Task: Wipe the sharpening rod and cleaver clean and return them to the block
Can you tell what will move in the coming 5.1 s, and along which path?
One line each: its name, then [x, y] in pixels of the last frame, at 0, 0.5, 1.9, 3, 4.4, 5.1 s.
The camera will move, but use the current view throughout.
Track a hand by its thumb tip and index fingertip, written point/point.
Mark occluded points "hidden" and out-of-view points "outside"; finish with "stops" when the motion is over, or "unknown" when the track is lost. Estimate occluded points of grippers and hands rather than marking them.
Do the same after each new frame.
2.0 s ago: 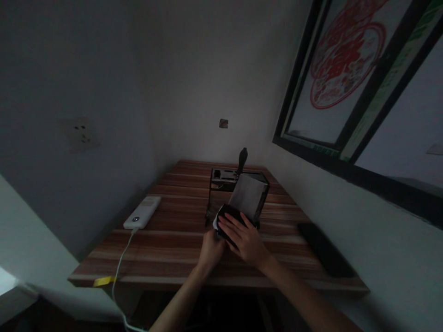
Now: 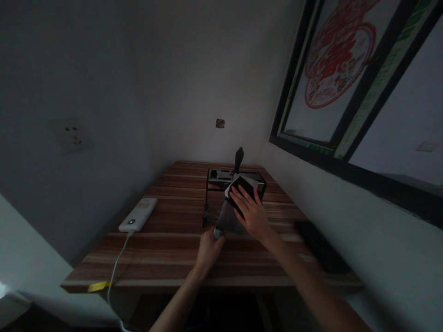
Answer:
black and white cleaning cloth: [241, 192] [226, 224] [229, 210] [240, 180] [232, 206] [224, 225]
right hand: [236, 210]/[230, 193] [223, 244]/[214, 228] [225, 230]/[216, 214] [234, 192]/[229, 176] [228, 223]/[219, 207] [223, 244]/[212, 228]

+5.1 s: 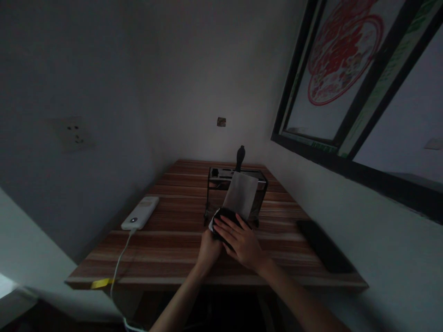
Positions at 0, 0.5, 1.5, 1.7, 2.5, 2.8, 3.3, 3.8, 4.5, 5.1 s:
black and white cleaning cloth: [226, 224] [233, 204] [245, 176] [245, 178] [231, 219] [227, 225] [228, 223] [236, 201] [244, 177] [240, 190]
right hand: [225, 243]/[213, 227] [231, 221]/[221, 206] [240, 189]/[235, 173] [240, 193]/[234, 176] [230, 239]/[219, 223] [228, 246]/[216, 229] [228, 242]/[216, 226] [233, 218]/[224, 202] [240, 190]/[234, 174] [236, 206]/[230, 190]

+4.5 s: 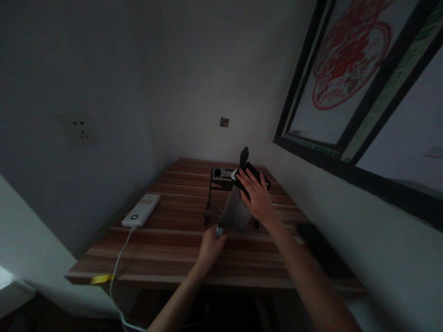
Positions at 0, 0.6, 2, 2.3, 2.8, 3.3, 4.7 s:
black and white cleaning cloth: [247, 178] [243, 191] [233, 215] [237, 204] [247, 180] [249, 178] [229, 224]
right hand: [242, 191]/[237, 175] [238, 207]/[232, 190] [231, 231]/[221, 216] [235, 220]/[226, 205] [244, 194]/[237, 179] [244, 192]/[238, 176] [228, 244]/[216, 228]

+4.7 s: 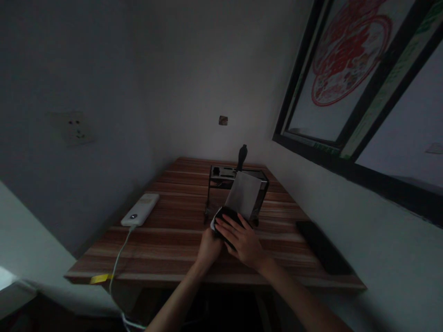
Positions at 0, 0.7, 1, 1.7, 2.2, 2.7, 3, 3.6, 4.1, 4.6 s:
black and white cleaning cloth: [228, 222] [235, 204] [241, 186] [246, 178] [238, 202] [228, 224] [228, 224] [233, 211] [239, 196] [245, 179]
right hand: [227, 242]/[215, 226] [234, 219]/[224, 205] [239, 203]/[230, 188] [242, 193]/[234, 178] [235, 219]/[226, 204] [227, 243]/[216, 227] [227, 243]/[216, 227] [231, 227]/[221, 212] [236, 212]/[227, 198] [242, 193]/[234, 178]

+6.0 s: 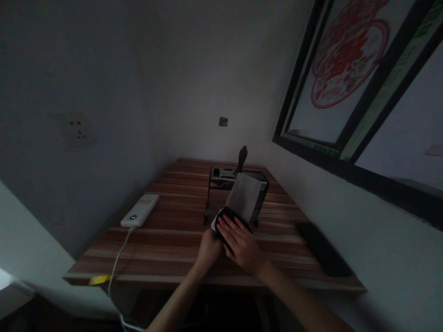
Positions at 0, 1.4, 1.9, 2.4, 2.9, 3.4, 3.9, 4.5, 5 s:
black and white cleaning cloth: [228, 223] [240, 195] [248, 177] [243, 188] [230, 220] [226, 225] [233, 211] [242, 188] [247, 178]
right hand: [227, 243]/[217, 226] [237, 211]/[229, 196] [243, 189]/[237, 174] [238, 203]/[231, 188] [226, 238]/[217, 222] [225, 243]/[215, 227] [230, 228]/[221, 212] [239, 203]/[231, 188] [242, 190]/[237, 175]

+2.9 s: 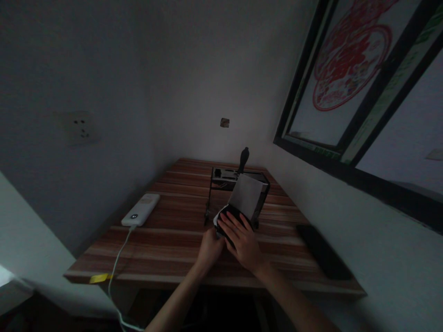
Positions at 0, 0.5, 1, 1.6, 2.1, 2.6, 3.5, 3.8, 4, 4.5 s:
black and white cleaning cloth: [230, 220] [227, 226] [234, 212] [243, 189] [249, 179] [242, 196] [227, 226] [228, 224] [231, 220] [241, 196]
right hand: [226, 239]/[217, 222] [225, 244]/[216, 227] [231, 229]/[222, 213] [240, 204]/[232, 188] [244, 191]/[238, 176] [237, 212]/[230, 195] [226, 245]/[215, 228] [227, 243]/[216, 227] [230, 237]/[219, 220] [238, 212]/[230, 196]

